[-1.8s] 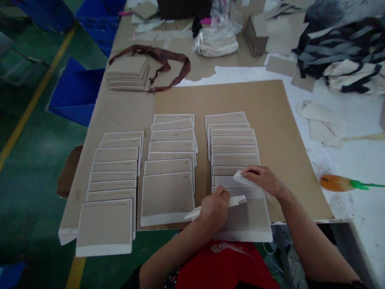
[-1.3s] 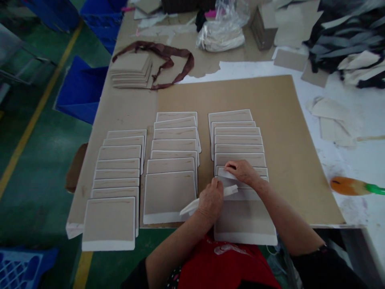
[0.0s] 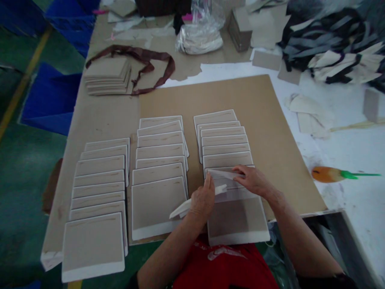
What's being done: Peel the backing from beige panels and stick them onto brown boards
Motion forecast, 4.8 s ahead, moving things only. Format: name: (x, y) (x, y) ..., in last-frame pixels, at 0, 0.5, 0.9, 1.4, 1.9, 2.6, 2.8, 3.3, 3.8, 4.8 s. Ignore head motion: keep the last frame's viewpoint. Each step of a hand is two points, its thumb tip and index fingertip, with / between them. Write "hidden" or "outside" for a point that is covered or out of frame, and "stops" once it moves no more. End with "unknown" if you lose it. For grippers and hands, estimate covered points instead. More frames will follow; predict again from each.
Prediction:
bundle of white strips: (197, 201) (194, 201) (195, 200) (195, 200) (197, 211) (199, 196) (197, 195) (200, 214) (198, 215) (196, 210)
left hand: (208, 192)/(213, 178) (206, 191)/(212, 178) (206, 191)/(212, 178) (205, 191)/(213, 179) (203, 201)/(209, 185) (201, 190)/(209, 180) (201, 185)/(205, 182) (204, 212)/(205, 201) (204, 208)/(206, 205) (202, 196)/(204, 191)
right hand: (235, 178)/(231, 172) (247, 171)/(249, 171) (246, 170)/(250, 169) (241, 170)/(239, 170) (267, 190)/(266, 189) (251, 191)/(256, 186) (251, 190)/(256, 186) (258, 205)/(259, 204) (261, 206)/(264, 211) (255, 202)/(257, 198)

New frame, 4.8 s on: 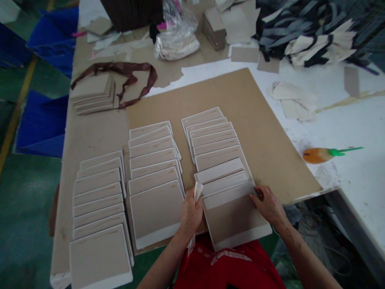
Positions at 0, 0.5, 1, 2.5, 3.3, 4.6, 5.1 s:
bundle of white strips: (194, 210) (193, 208) (200, 216) (212, 200) (192, 192) (187, 189) (188, 191)
white strip: hidden hidden hidden (226, 159) (213, 161) (218, 160) (218, 155)
left hand: (199, 196)/(200, 190) (202, 193)/(195, 186) (206, 185)/(209, 188) (224, 201)/(221, 199) (205, 176)/(206, 174) (200, 170)/(202, 164) (200, 173)/(203, 162)
right hand: (252, 193)/(254, 189) (257, 190)/(260, 186) (200, 185)/(206, 186) (223, 155)/(226, 157) (207, 157)/(209, 160) (235, 158)/(237, 159) (235, 150)/(238, 149)

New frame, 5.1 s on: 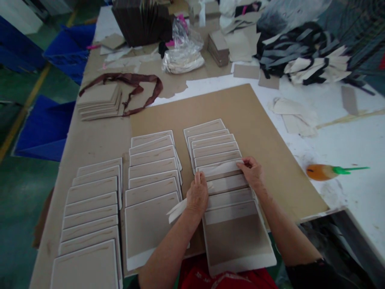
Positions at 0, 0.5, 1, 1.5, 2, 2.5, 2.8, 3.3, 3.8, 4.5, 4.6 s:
bundle of white strips: (188, 205) (187, 204) (188, 204) (188, 203) (187, 203) (186, 203) (203, 212) (207, 208) (209, 202) (205, 192) (203, 189)
left hand: (200, 186)/(204, 174) (200, 186)/(203, 173) (201, 185)/(202, 173) (200, 185)/(202, 173) (201, 185)/(203, 173) (198, 188)/(199, 173) (224, 195)/(219, 189) (222, 188)/(220, 187) (217, 179)/(215, 181) (212, 185)/(211, 181) (208, 185)/(211, 179)
right hand: (238, 163)/(240, 162) (241, 164)/(243, 166) (241, 165)/(243, 166) (240, 163)/(242, 163) (249, 161)/(254, 159) (248, 159)/(248, 158) (217, 178)/(218, 182) (211, 179)/(218, 186) (215, 180)/(216, 184) (221, 159)/(223, 159) (216, 159)/(219, 160)

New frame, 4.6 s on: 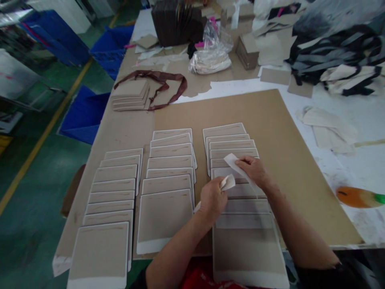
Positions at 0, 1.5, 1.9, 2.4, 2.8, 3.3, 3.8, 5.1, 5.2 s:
bundle of white strips: (218, 191) (203, 188) (201, 188) (201, 186) (201, 187) (202, 186) (203, 189) (223, 202) (220, 205)
white strip: (242, 170) (235, 165) stops
left hand: (224, 188)/(227, 182) (214, 180)/(218, 169) (215, 179)/(218, 169) (214, 178)/(219, 169) (213, 179)/(219, 169) (213, 180)/(219, 168) (212, 184)/(218, 171) (239, 189)/(236, 190) (231, 192)/(231, 196)
right hand: (235, 163)/(237, 165) (249, 167)/(249, 169) (253, 162)/(253, 165) (254, 161)/(254, 165) (257, 160)/(258, 164) (257, 160)/(255, 160) (267, 187)/(266, 185) (231, 178)/(231, 184) (240, 183)/(237, 183)

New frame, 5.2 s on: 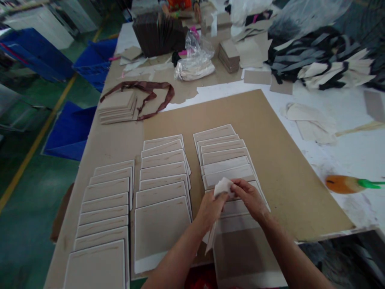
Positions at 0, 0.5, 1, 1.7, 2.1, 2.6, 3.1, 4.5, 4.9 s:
bundle of white strips: (216, 209) (205, 209) (203, 207) (203, 209) (199, 214) (224, 229) (221, 240) (225, 217) (214, 196)
white strip: (235, 208) (235, 208) (236, 191) stops
white strip: hidden hidden hidden hidden hidden hidden hidden (230, 181) (243, 164)
left hand: (225, 194)/(226, 198) (208, 203)/(206, 192) (208, 200)/(207, 190) (207, 201)/(206, 192) (203, 200)/(201, 194) (237, 201)/(235, 203) (229, 213)/(227, 222) (232, 188)/(229, 188) (227, 188)/(226, 187)
right hand: (233, 184)/(230, 185) (258, 191)/(258, 186) (260, 188)/(260, 190) (258, 191)/(261, 190) (259, 192)/(261, 188) (231, 197)/(234, 202) (213, 177)/(209, 174) (229, 183)/(232, 184) (236, 155)/(237, 160)

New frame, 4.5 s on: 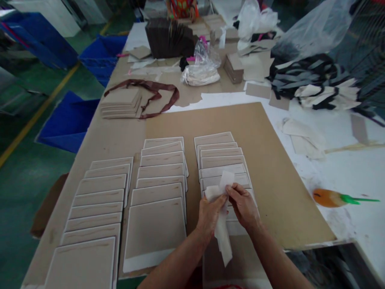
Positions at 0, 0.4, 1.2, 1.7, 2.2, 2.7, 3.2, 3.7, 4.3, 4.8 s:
bundle of white strips: (220, 221) (210, 200) (198, 188) (197, 187) (194, 185) (192, 184) (190, 185) (192, 182) (195, 197) (195, 199)
white strip: (226, 186) (239, 171) (219, 163) (219, 163) (222, 162) stops
left hand: (229, 193)/(226, 193) (223, 193)/(222, 192) (208, 177)/(210, 173) (210, 176)/(210, 170) (210, 176)/(210, 167) (210, 175)/(210, 167) (210, 175)/(211, 167) (210, 175)/(211, 168) (204, 186)/(203, 178) (203, 189)/(203, 180)
right hand: (227, 188)/(229, 190) (234, 162)/(235, 167) (212, 160)/(214, 162) (212, 160)/(215, 162) (231, 161)/(230, 161) (240, 158)/(241, 158) (239, 158)/(241, 156) (243, 168)/(241, 164) (246, 180)/(247, 176) unknown

